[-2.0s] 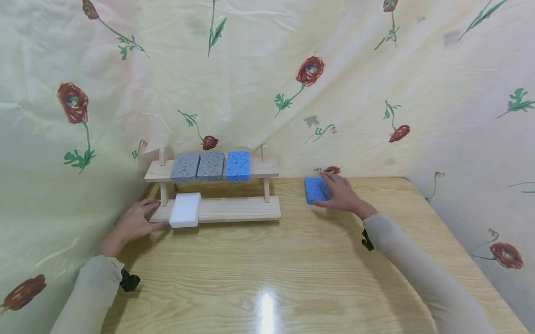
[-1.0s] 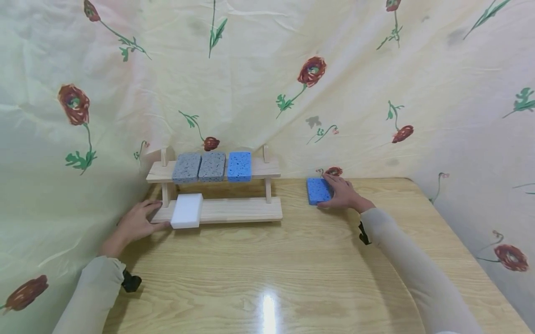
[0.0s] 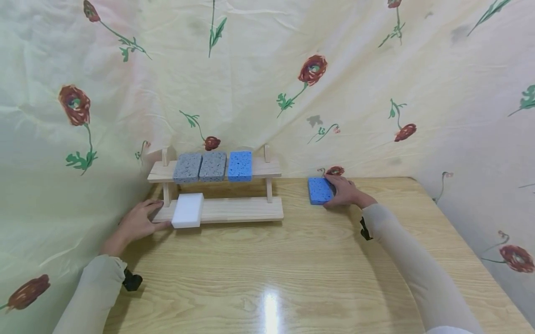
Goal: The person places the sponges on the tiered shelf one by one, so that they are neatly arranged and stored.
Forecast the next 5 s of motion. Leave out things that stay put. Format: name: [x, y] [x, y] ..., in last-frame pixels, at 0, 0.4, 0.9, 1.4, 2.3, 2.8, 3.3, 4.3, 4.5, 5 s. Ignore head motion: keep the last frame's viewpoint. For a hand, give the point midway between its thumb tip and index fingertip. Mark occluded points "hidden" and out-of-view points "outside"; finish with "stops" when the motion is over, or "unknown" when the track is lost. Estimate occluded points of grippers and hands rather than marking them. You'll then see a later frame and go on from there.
blue sponge: [320, 191] [320, 191] [320, 192] [318, 193] [315, 193] [314, 194] [313, 194] [311, 193] [308, 193] [302, 194]
right hand: [333, 190] [333, 190] [332, 191] [330, 192] [327, 193] [326, 194] [326, 194] [324, 194] [322, 194] [315, 195]

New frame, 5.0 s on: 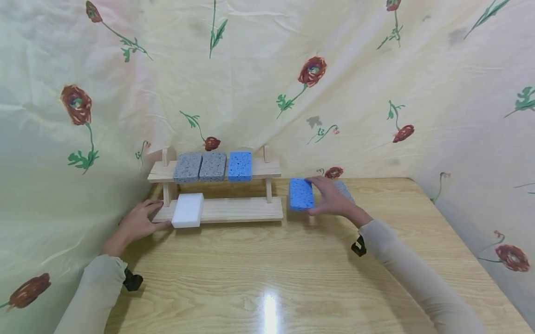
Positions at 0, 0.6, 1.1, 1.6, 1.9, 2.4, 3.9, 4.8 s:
blue sponge: [302, 194] [295, 196] [288, 199] [279, 203] [273, 207] [263, 210] [239, 212] [227, 211]
right hand: [315, 195] [307, 197] [300, 201] [292, 205] [286, 207] [276, 210] [252, 212] [239, 211]

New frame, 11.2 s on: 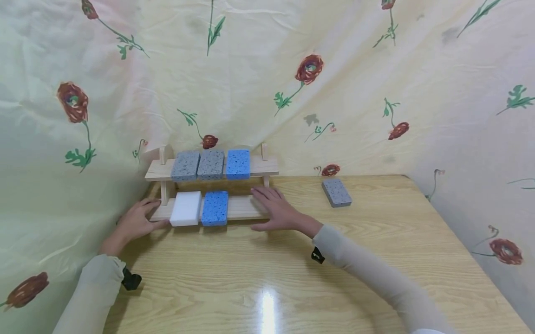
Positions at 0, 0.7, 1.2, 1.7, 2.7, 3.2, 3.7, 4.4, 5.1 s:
right hand: [261, 208] [290, 203] [315, 198] [333, 193] [347, 191] [348, 191] [349, 191] stops

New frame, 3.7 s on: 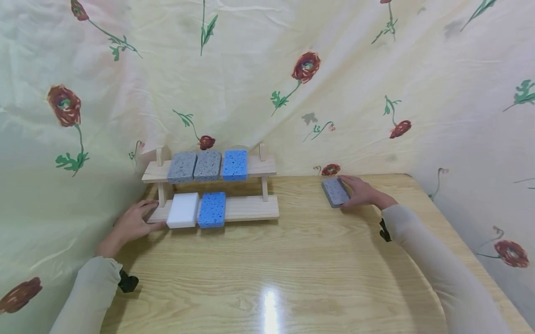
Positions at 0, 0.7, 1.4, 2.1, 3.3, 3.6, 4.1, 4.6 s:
gray sponge: [336, 192] [335, 192] [335, 193] [332, 197] [331, 193] [329, 191] [325, 191] [319, 194]
right hand: [349, 192] [347, 192] [345, 194] [342, 196] [342, 193] [340, 191] [337, 190] [330, 193]

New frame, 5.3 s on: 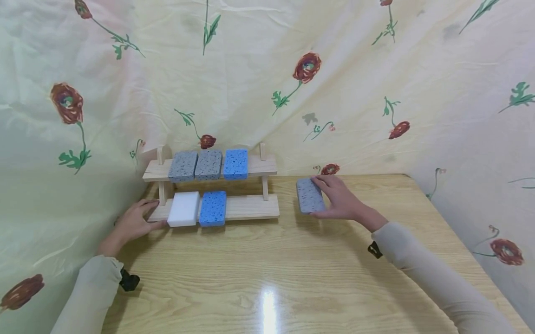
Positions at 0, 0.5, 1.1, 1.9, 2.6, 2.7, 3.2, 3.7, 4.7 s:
gray sponge: [311, 196] [302, 199] [291, 202] [276, 206] [261, 208] [258, 209] [254, 209] [251, 208] [244, 207]
right hand: [321, 196] [313, 199] [301, 202] [285, 206] [270, 207] [268, 208] [263, 208] [260, 207] [253, 206]

